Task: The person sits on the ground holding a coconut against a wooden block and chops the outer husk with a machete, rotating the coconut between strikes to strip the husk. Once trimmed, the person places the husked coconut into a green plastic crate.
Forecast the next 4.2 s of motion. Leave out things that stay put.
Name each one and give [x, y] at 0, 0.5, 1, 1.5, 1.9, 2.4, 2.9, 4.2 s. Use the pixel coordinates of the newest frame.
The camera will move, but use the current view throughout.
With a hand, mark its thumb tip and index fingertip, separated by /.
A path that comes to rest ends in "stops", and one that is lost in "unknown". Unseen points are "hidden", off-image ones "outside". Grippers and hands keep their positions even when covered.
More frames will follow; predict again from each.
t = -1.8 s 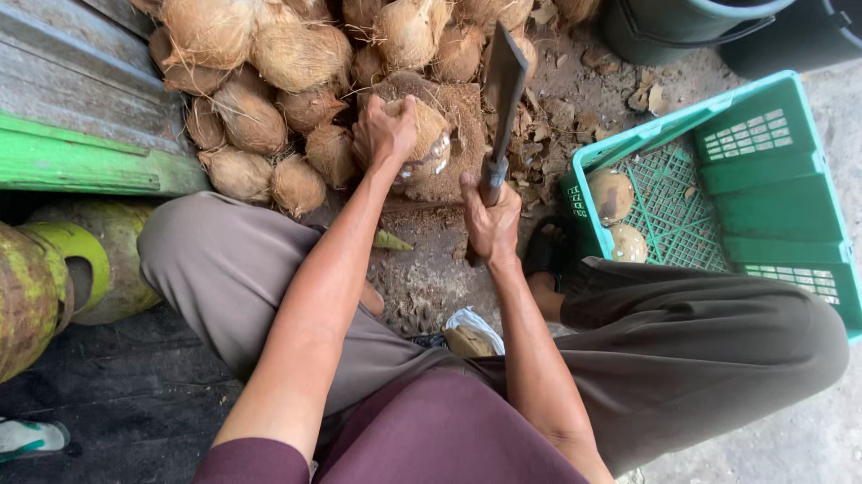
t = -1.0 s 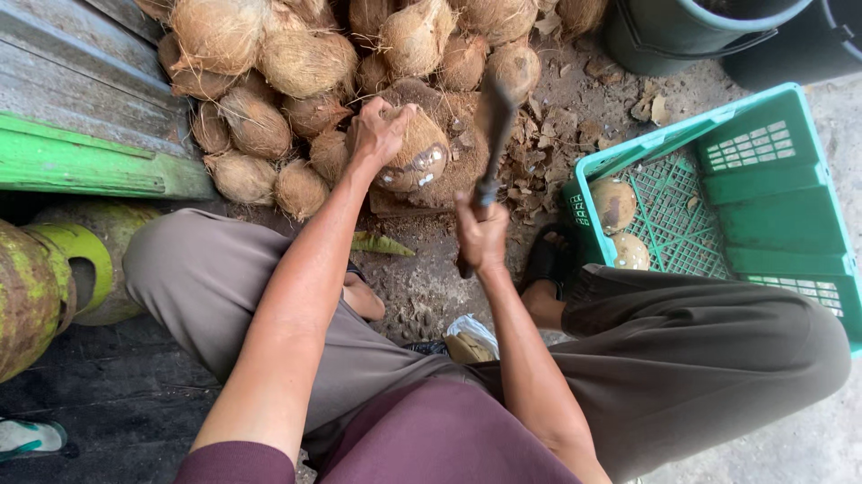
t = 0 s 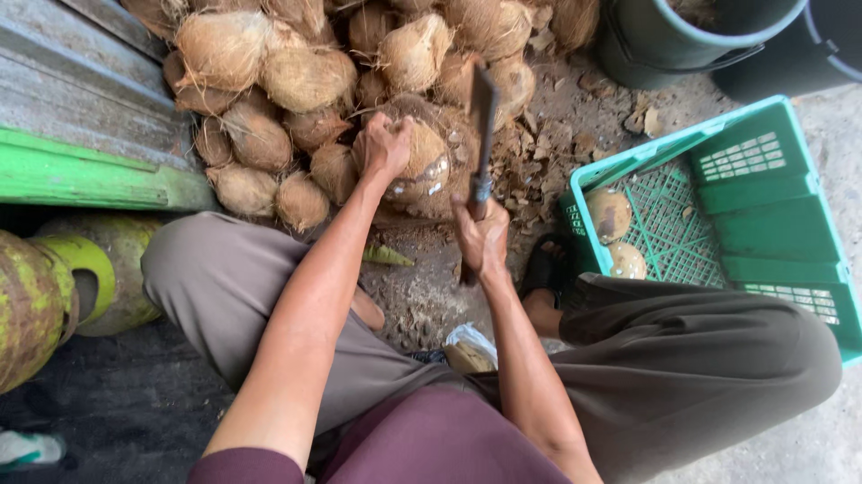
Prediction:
partly shelled coconut: [412, 163] [410, 160] [412, 162] [405, 162] [396, 166] [398, 165] [394, 160] [405, 162]
machete with wooden handle: [481, 175] [455, 202] [480, 190] [479, 182] [465, 180] [453, 212] [451, 200] [485, 172]
left hand: [408, 119]/[394, 134] [402, 118]/[389, 140] [414, 131]/[394, 120] [396, 130]/[373, 122] [385, 149]/[357, 139] [386, 144]/[358, 136] [397, 129]/[383, 119] [402, 122]/[404, 135]
right hand: [455, 204]/[463, 226] [440, 216]/[450, 235] [451, 208]/[459, 231] [450, 206]/[457, 227] [441, 213]/[447, 229] [441, 229]/[443, 236] [435, 216]/[449, 235] [457, 205]/[466, 228]

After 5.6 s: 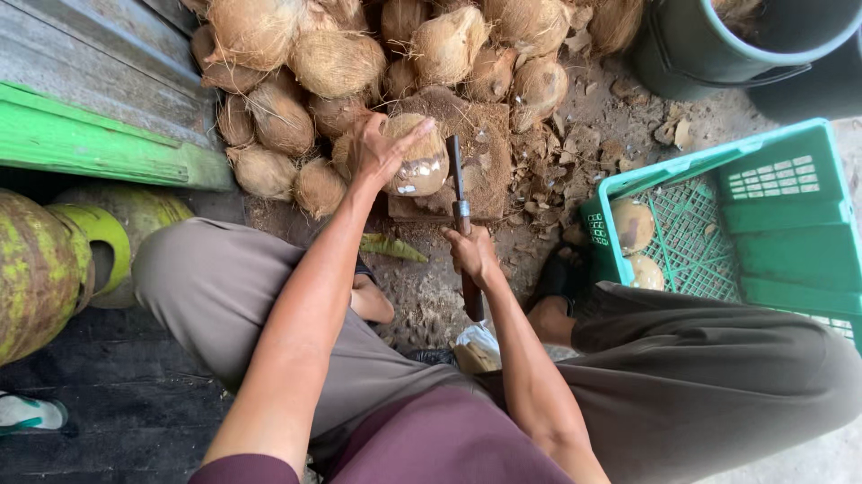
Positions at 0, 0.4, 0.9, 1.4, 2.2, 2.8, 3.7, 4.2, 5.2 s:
partly shelled coconut: [414, 156] [415, 160] [419, 155] [420, 155] [413, 159] [405, 166] stops
machete with wooden handle: [462, 212] [474, 224] [469, 196] [469, 189] [463, 202] [467, 207] [503, 188] [463, 204] [468, 186]
left hand: [428, 129]/[392, 124] [427, 132]/[398, 111] [415, 106]/[411, 116] [415, 115]/[407, 119] [405, 114]/[404, 127] [417, 139]/[380, 121] [404, 137]/[391, 126] stops
right hand: [444, 229]/[455, 243] [454, 243]/[464, 256] [455, 212]/[458, 224] [450, 209]/[461, 228] [445, 215]/[451, 231] [448, 226]/[456, 240] [458, 208]/[468, 230] [445, 222]/[448, 232] [450, 218]/[460, 234]

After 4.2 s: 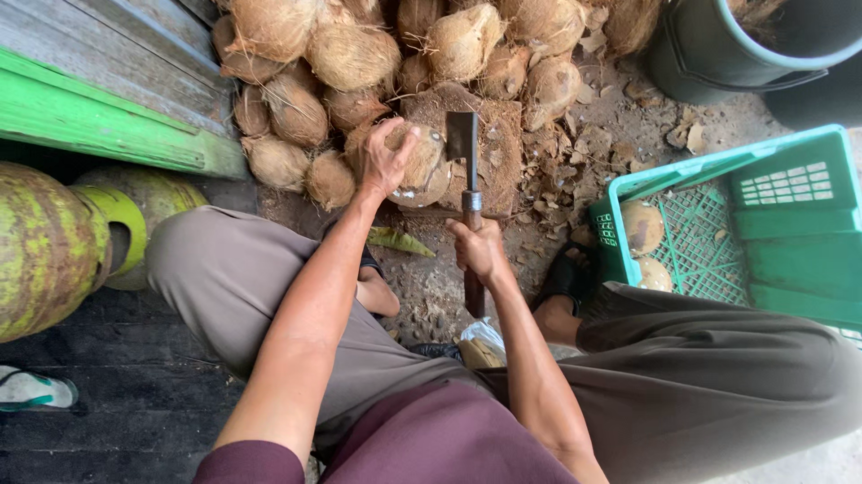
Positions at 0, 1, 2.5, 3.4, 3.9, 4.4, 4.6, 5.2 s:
machete with wooden handle: [471, 200] [477, 183] [511, 174] [461, 217] [501, 189] [502, 190] [485, 202] [467, 219]
left hand: [414, 132]/[401, 122] [409, 132]/[397, 125] [408, 139]/[393, 123] [422, 153]/[393, 119] [422, 142]/[393, 122] [419, 155]/[393, 125] stops
right hand: [454, 218]/[456, 228] [458, 215]/[468, 231] [470, 212]/[472, 226] [444, 239]/[450, 252] [466, 219]/[466, 232] [472, 211]/[480, 235] [457, 212]/[465, 237] [448, 226]/[452, 243]

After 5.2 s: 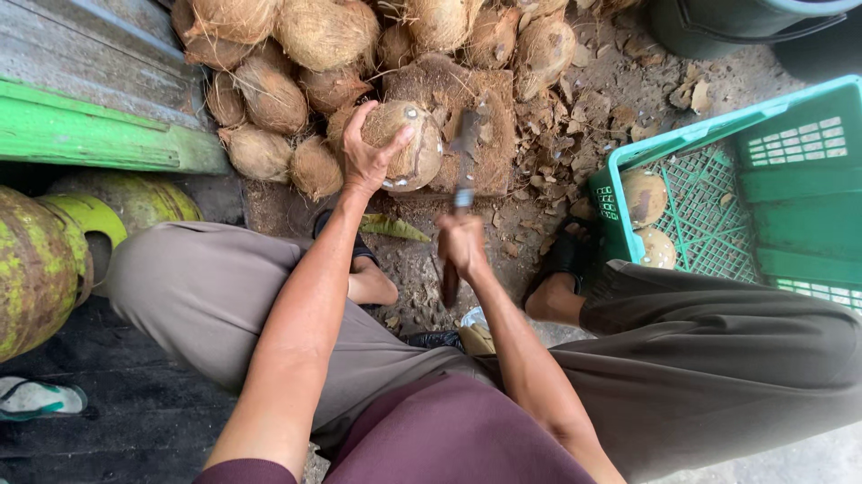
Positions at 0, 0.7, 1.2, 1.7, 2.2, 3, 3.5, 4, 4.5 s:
partly shelled coconut: [404, 145] [402, 139] [414, 140] [392, 141] [400, 149] [420, 134] stops
machete with wooden handle: [463, 198] [453, 197] [469, 197] [473, 190] [543, 173] [482, 168] [487, 152] [493, 144] [477, 157]
left hand: [410, 132]/[377, 101] [401, 120]/[370, 98] [405, 110]/[374, 106] [385, 122]/[360, 114] [413, 151]/[370, 104] [419, 80]/[408, 89] [415, 76]/[410, 84] [417, 74]/[412, 101] [410, 81]/[409, 95]
right hand: [444, 206]/[449, 224] [433, 219]/[440, 233] [452, 225]/[459, 234] [451, 211]/[464, 226] [513, 182]/[516, 192] [464, 184]/[467, 200] [467, 176]/[471, 193] [468, 176]/[472, 189] [458, 180]/[473, 202]

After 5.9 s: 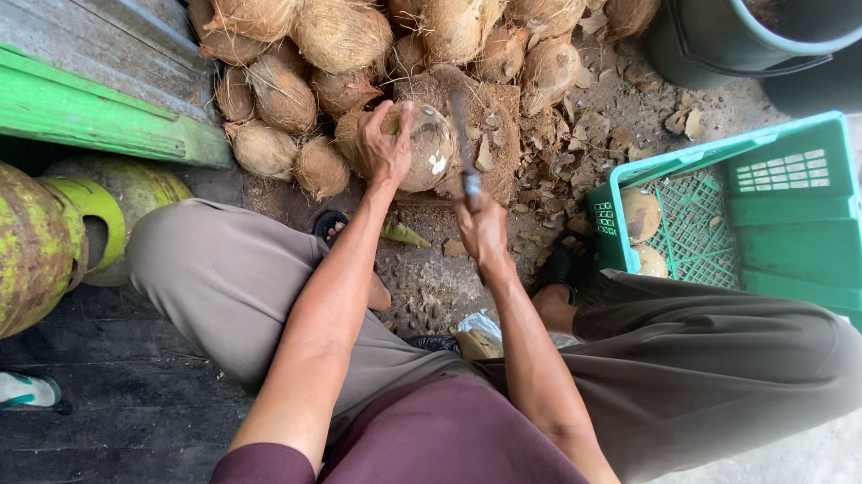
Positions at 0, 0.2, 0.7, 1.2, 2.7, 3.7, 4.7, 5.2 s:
machete with wooden handle: [470, 180] [480, 183] [466, 187] [498, 173] [462, 196] [452, 206] [497, 174] [468, 191]
left hand: [409, 105]/[391, 101] [412, 98]/[393, 88] [405, 122]/[380, 117] [411, 137]/[387, 125] [394, 134]/[369, 125] [391, 136]/[368, 122] [397, 110]/[369, 115] [401, 106]/[369, 118]
right hand: [465, 197]/[463, 216] [463, 195]/[472, 209] [455, 209]/[459, 221] [475, 202]/[481, 217] [440, 212]/[451, 230] [436, 213]/[437, 225] [474, 195]/[479, 209] [457, 211]/[458, 223]

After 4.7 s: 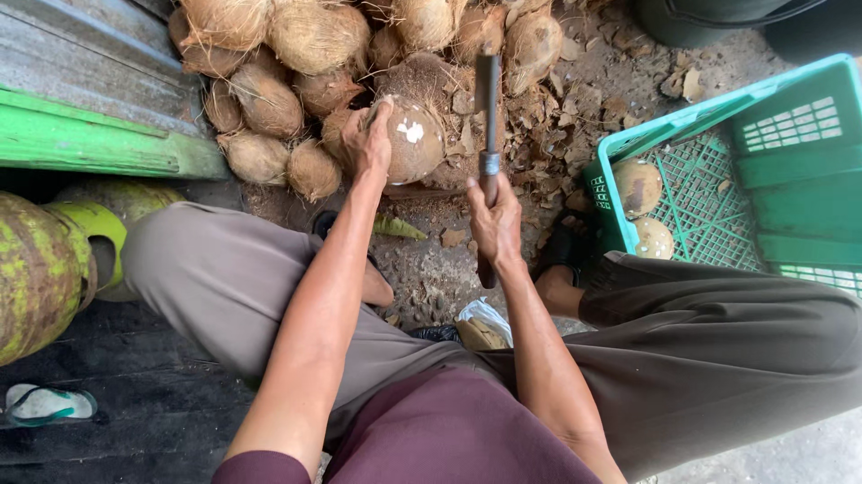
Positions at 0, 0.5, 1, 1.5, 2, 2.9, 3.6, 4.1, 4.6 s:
machete with wooden handle: [490, 159] [465, 179] [459, 178] [466, 182] [467, 187] [483, 167] [521, 143] [488, 165] [474, 168]
left hand: [387, 106]/[361, 113] [390, 101]/[362, 117] [388, 99]/[384, 122] [393, 101]/[384, 114] [392, 95]/[368, 106] [396, 102]/[385, 120] [405, 95]/[396, 101] stops
right hand: [468, 183]/[476, 196] [456, 201]/[458, 213] [450, 192]/[457, 205] [452, 201]/[459, 219] [448, 197]/[454, 212] [463, 189]/[474, 208] [478, 180]/[484, 208] [459, 187]/[470, 207] [455, 188]/[467, 208]

